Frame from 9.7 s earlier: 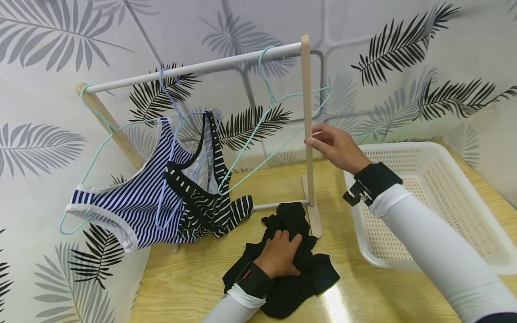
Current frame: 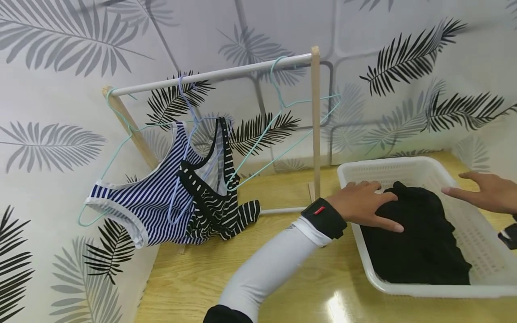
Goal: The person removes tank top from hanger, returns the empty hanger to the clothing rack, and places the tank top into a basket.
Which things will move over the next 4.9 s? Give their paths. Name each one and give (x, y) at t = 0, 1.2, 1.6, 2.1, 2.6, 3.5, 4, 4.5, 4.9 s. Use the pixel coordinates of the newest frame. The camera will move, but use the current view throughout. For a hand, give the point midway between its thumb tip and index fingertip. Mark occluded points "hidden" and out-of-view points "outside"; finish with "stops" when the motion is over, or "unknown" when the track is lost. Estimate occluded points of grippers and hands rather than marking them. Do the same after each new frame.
plain black garment: (415, 240) (406, 248) stops
left hand: (388, 210) (305, 195) (278, 200) (239, 188) (187, 167) (182, 168) stops

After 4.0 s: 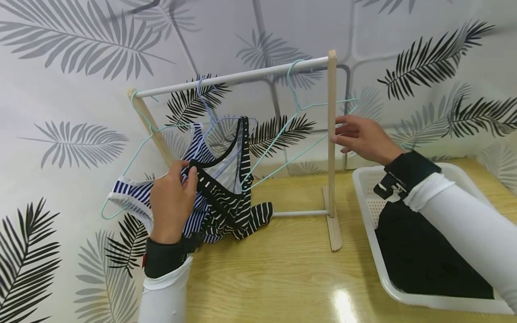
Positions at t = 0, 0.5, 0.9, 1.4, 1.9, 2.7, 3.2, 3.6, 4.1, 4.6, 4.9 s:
black tank top with white stripes: (229, 197) (227, 196) (230, 196) (231, 193) (228, 191) (225, 192) (214, 197) (214, 206) (232, 222) (247, 229) (255, 230)
light blue hanger: (213, 139) (213, 139) (214, 138) (212, 136) (207, 133) (200, 134) (174, 138) (167, 149) (208, 171) (249, 191) (267, 196)
left hand: (198, 166) (197, 165) (196, 166) (193, 167) (188, 166) (177, 174) (140, 188) (115, 203) (141, 218) (178, 226) (190, 231)

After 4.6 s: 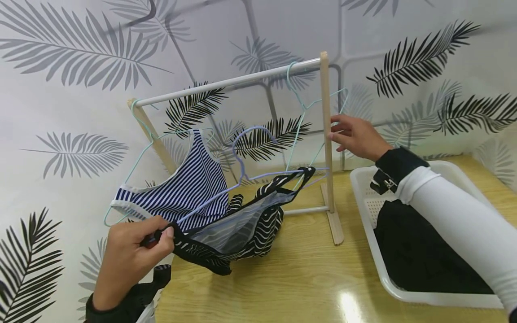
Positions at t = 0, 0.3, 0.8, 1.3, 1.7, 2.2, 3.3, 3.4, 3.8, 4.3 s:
black tank top with white stripes: (242, 230) (250, 231) (249, 234) (249, 242) (244, 259) (236, 275) (267, 252) (269, 251) (274, 249) (279, 251)
light blue hanger: (246, 193) (263, 197) (269, 215) (262, 229) (248, 239) (215, 231) (253, 181) (256, 178) (263, 175) (269, 179)
left hand: (177, 229) (189, 233) (191, 248) (172, 264) (143, 275) (130, 262) (190, 211) (194, 208) (205, 203) (213, 206)

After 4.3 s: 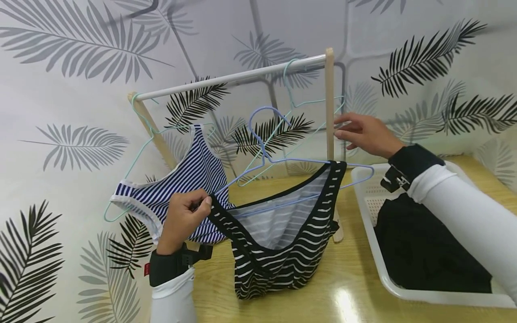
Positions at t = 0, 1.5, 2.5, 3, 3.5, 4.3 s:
black tank top with white stripes: (279, 249) (284, 253) (285, 254) (290, 249) (293, 243) (292, 242)
light blue hanger: (271, 176) (282, 187) (277, 189) (270, 189) stops
left hand: (214, 202) (223, 211) (221, 209) (216, 207) (212, 209) (213, 210)
right hand: (330, 133) (349, 180) (360, 181) (371, 180) (380, 173) (380, 176)

